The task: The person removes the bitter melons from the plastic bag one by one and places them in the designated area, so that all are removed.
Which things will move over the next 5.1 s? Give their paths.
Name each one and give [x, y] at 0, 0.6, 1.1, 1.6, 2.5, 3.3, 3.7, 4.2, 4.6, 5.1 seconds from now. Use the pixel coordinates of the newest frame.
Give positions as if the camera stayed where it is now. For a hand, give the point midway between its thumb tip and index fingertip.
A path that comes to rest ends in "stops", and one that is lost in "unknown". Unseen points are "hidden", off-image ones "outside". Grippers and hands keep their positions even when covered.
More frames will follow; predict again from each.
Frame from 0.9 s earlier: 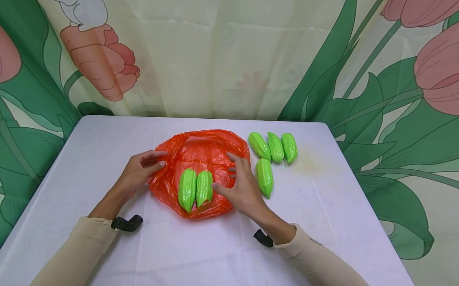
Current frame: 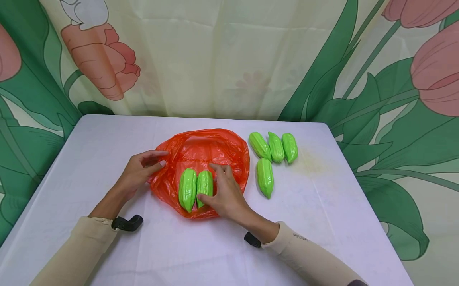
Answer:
green bitter melon: [205, 187] [204, 186] [203, 185] [204, 182] [221, 167] [250, 160] [269, 161] [283, 166] [284, 172] [284, 178]
right hand: [205, 180] [204, 186] [202, 184] [207, 180] [224, 162] [255, 155] [275, 156] [290, 162] [291, 168] [290, 173]

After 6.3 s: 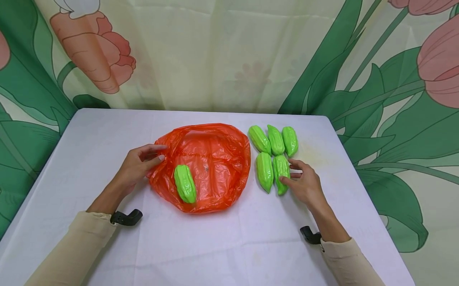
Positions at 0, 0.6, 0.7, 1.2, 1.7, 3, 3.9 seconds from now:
green bitter melon: [185, 184] [185, 184] [185, 184] [185, 184] [185, 184] [185, 183] [197, 172]
right hand: [288, 168] [290, 162] [288, 159] [258, 156] [216, 162] [184, 182] [198, 169]

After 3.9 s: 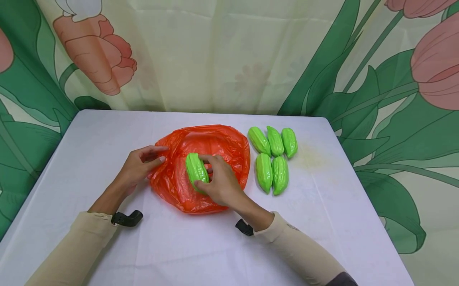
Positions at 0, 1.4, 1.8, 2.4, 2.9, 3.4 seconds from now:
green bitter melon: [197, 172] [255, 155] [276, 155] [303, 164] [301, 174] hidden
right hand: [197, 170] [260, 150] [282, 151] [309, 161] [307, 170] unknown

